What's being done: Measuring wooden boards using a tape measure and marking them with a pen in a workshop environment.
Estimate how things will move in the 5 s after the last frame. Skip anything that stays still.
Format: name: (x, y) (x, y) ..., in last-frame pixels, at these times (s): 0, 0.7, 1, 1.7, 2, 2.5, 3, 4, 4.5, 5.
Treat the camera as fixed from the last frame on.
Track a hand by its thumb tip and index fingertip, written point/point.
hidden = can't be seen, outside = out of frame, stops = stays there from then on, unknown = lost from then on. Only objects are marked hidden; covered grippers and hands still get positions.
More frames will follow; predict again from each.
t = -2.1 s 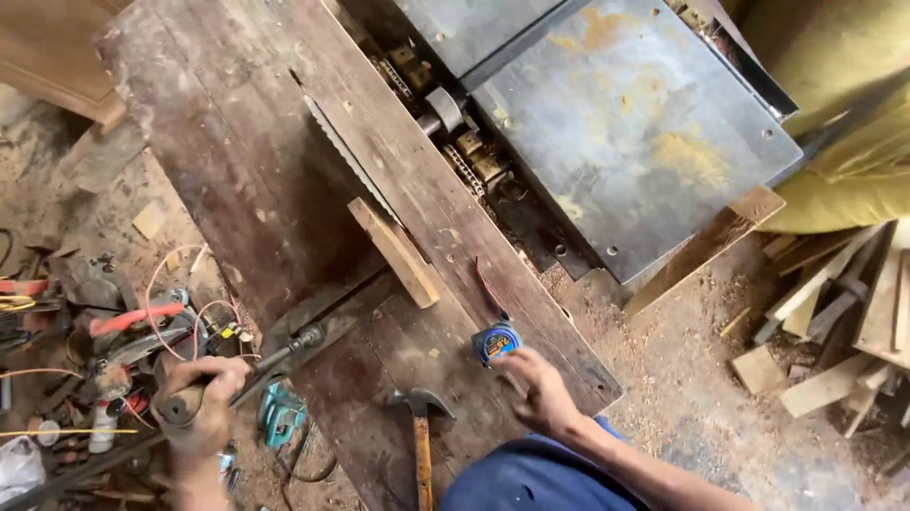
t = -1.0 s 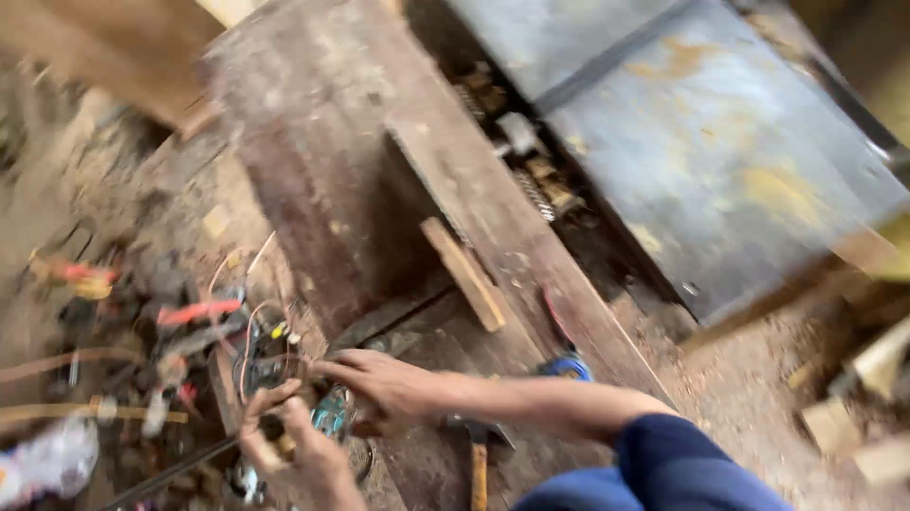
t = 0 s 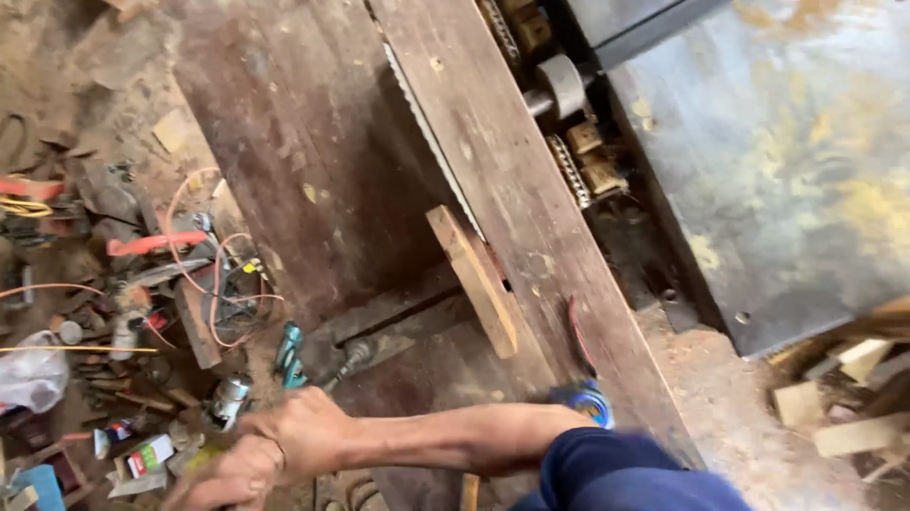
claw hammer with orange wooden handle: (469, 493) (398, 503) (344, 446) (332, 429) (364, 460) (407, 458) (426, 387) (392, 446) (426, 463) (426, 463)
long metal bar clamp with wooden handle: (256, 447) (248, 466) (248, 466) (248, 466) (248, 466) (248, 466) (248, 466) (248, 466) (247, 478) (281, 470)
left hand: (262, 486)/(261, 484) (396, 490)/(396, 475) (345, 443)/(348, 422) (339, 435)/(338, 407) (354, 448)/(357, 455) (403, 448)/(403, 441) (426, 394)/(422, 360) (400, 451)/(391, 430) (230, 501)/(162, 502) (216, 468)/(201, 472)
right hand: (259, 473)/(244, 444) (582, 445)/(581, 401) (574, 441)/(587, 394) (573, 451)/(587, 394) (572, 456)/(588, 395) (574, 451)/(588, 394) (570, 441)/(585, 394) (571, 440)/(590, 398) (463, 508)/(444, 459) (317, 457)/(300, 468)

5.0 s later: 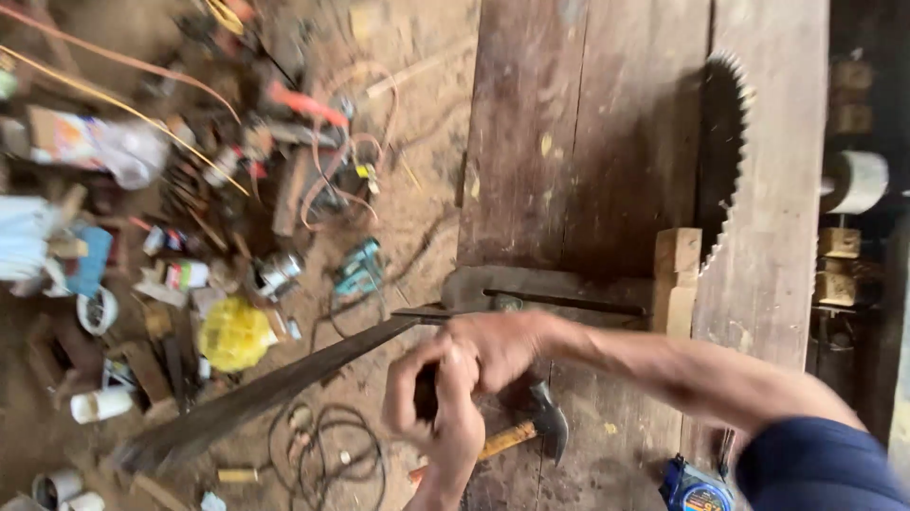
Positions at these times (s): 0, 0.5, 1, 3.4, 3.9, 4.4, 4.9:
claw hammer with orange wooden handle: (505, 440) (505, 440) (505, 440) outside outside (310, 253) (410, 190)
blue tape measure with red strap: (698, 490) (698, 490) (698, 490) hidden hidden outside outside
long metal bar clamp with wooden handle: (434, 376) (432, 388) (439, 388) (384, 308) stops
left hand: (450, 348)/(443, 345) (467, 365)/(459, 360) (482, 391)/(496, 387) outside outside (336, 275)/(333, 261) (441, 212)/(445, 192)
right hand: (473, 385)/(456, 385) (454, 405)/(418, 392) (428, 360)/(431, 362) unknown

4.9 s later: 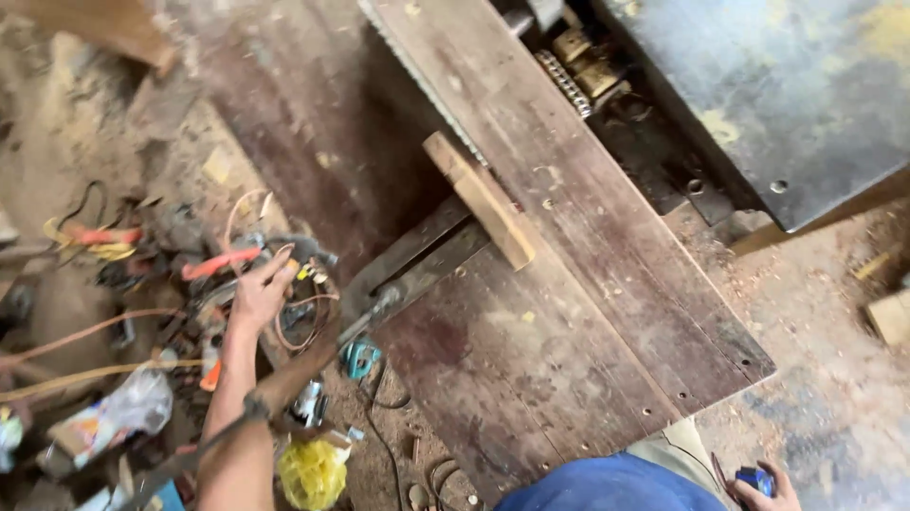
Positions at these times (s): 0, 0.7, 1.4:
claw hammer with orange wooden handle: (270, 273) (289, 267) (305, 387)
blue tape measure with red strap: (754, 483) (733, 423) (754, 430)
left hand: (292, 271)/(290, 254) (296, 269)/(292, 253) (302, 360)/(310, 371)
right hand: (729, 479)/(757, 462) (705, 435)/(730, 414) (718, 431)/(741, 407)

